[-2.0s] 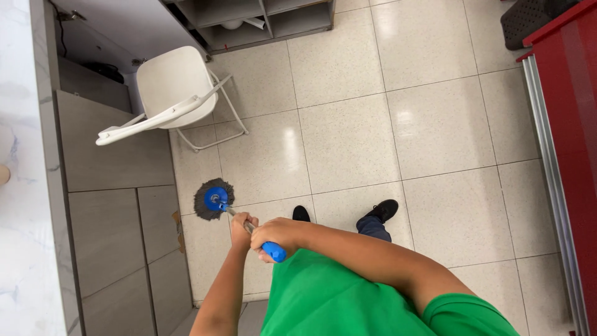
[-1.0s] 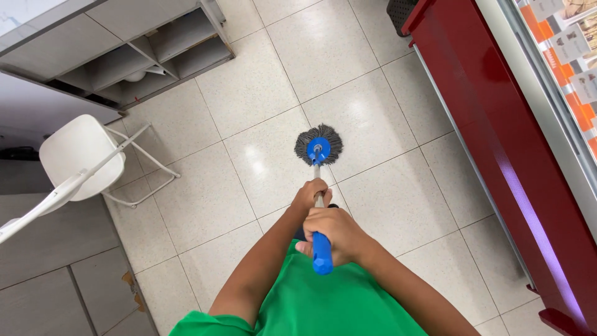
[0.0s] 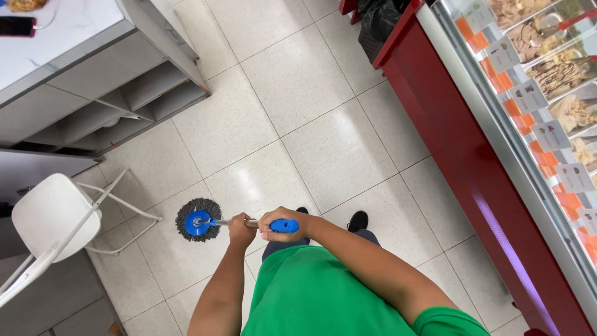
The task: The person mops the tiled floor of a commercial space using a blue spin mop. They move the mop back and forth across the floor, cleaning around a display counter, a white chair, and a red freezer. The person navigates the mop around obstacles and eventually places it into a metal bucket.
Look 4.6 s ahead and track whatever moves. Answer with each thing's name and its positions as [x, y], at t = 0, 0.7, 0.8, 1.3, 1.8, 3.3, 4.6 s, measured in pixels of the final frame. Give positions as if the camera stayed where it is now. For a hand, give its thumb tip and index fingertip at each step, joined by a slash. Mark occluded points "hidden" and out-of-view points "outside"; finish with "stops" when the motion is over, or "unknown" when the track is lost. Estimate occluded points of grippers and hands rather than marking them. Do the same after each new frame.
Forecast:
blue spin mop: [228, 223] [438, 194] [461, 190] [497, 185] [426, 228] [393, 297] [389, 331]
left hand: [254, 219]/[249, 222] [421, 196]/[410, 198] [439, 194]/[432, 191] [492, 186]/[470, 188] [410, 216]/[403, 225] [384, 264]/[388, 269] [385, 290]/[375, 298]
right hand: [260, 238]/[275, 236] [487, 222]/[507, 228] [503, 215]/[519, 222] [524, 207]/[527, 218] [462, 265]/[476, 269] outside outside

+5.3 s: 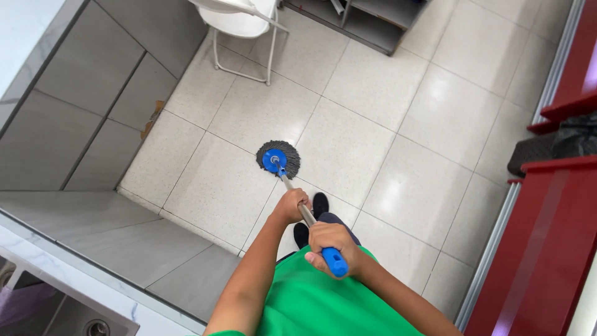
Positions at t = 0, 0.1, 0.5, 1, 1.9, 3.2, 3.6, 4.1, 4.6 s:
blue spin mop: [304, 211] [284, 198] [219, 149] [138, 123] [219, 163] [169, 154] [310, 216] [375, 250] [261, 219]
left hand: [309, 205]/[299, 208] [294, 191]/[282, 197] [236, 149]/[231, 156] [167, 130]/[162, 132] [255, 176]/[245, 176] [197, 160]/[188, 162] [321, 218]/[310, 218] [375, 253]/[369, 251] [282, 217]/[264, 220]
right hand: [305, 255]/[318, 258] [280, 240]/[295, 241] [201, 165]/[224, 166] [102, 134]/[124, 136] [144, 164]/[157, 175] [129, 162]/[151, 170] [294, 244]/[306, 260] [339, 252]/[349, 267] [202, 257]/[229, 258]

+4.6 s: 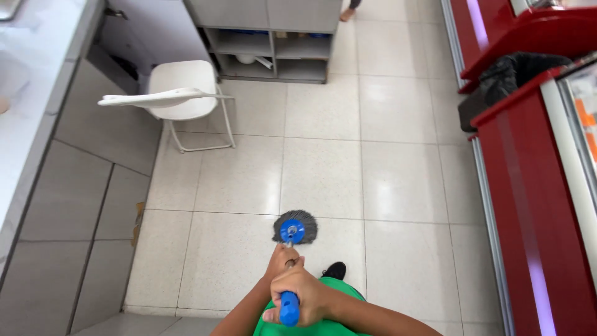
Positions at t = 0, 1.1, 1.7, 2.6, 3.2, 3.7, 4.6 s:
blue spin mop: [290, 264] [304, 259] [527, 277] [584, 290] [469, 269] [267, 283] [300, 256]
left hand: [304, 256]/[289, 267] [331, 254]/[323, 260] [519, 278]/[498, 277] [558, 294]/[542, 288] [455, 269]/[447, 274] [272, 269]/[272, 283] [313, 245]/[308, 250]
right hand: [262, 317]/[285, 306] [377, 291]/[367, 288] [551, 302]/[558, 317] outside [525, 292]/[530, 306] [267, 334]/[286, 323] [317, 300]/[327, 297]

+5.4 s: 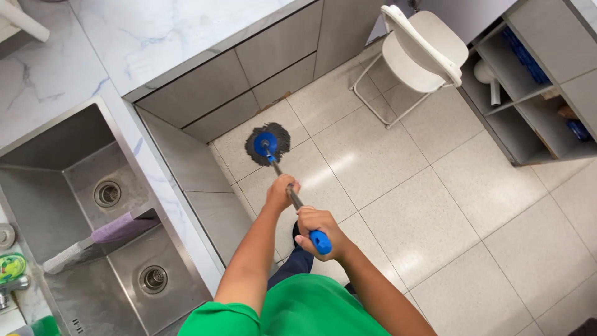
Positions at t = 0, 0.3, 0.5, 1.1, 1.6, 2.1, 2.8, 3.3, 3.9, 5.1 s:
blue spin mop: [292, 194] [264, 193] [299, 201] [361, 255] [286, 226] [446, 335] outside [331, 306] outside outside
left hand: [298, 185]/[294, 187] [269, 187]/[263, 190] [302, 198]/[296, 200] [348, 253]/[349, 254] [274, 215]/[277, 216] [422, 308]/[413, 303] [366, 301]/[357, 302] [315, 277]/[310, 277] outside outside
right hand: [292, 235]/[311, 242] [270, 223]/[288, 228] [313, 232]/[333, 244] [395, 314]/[410, 321] [303, 275]/[318, 274] outside outside outside outside outside

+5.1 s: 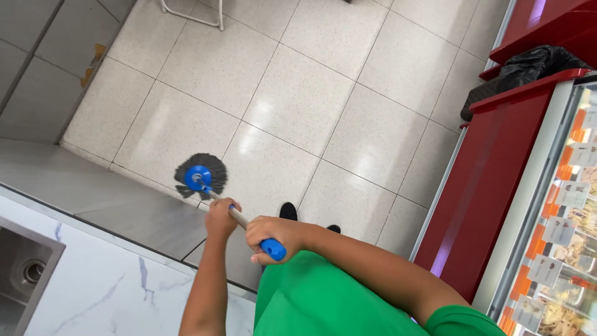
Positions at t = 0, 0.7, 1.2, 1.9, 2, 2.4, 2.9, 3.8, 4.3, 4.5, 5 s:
blue spin mop: [235, 214] [319, 254] [459, 333] [364, 320] [335, 309] [289, 297] outside outside outside outside outside
left hand: [238, 205]/[235, 208] [302, 243]/[300, 237] [433, 312]/[416, 304] [349, 287]/[343, 293] [322, 279]/[318, 280] [268, 268]/[272, 267] [360, 333]/[363, 335] outside [301, 305]/[300, 300] outside outside
right hand: [249, 260]/[268, 252] [370, 320]/[383, 316] outside outside outside outside outside outside outside outside outside

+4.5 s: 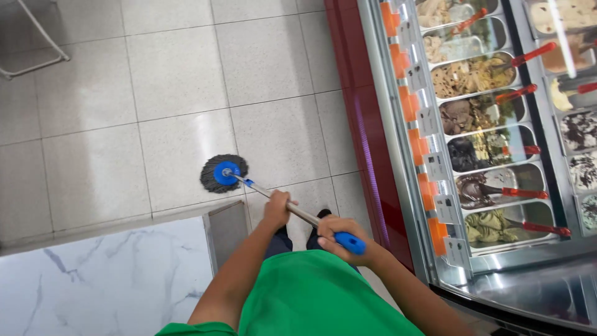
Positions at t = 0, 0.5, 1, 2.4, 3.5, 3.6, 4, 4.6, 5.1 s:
blue spin mop: [293, 208] [367, 235] [321, 247] [372, 308] [395, 332] outside outside outside outside
left hand: [290, 206]/[289, 201] [377, 236]/[365, 230] [325, 235]/[316, 238] [358, 273]/[349, 282] [390, 299]/[381, 301] [373, 301]/[367, 305] [323, 322]/[317, 325] outside outside
right hand: [316, 237]/[335, 245] [351, 273]/[361, 286] [335, 307]/[355, 316] outside outside outside outside outside outside

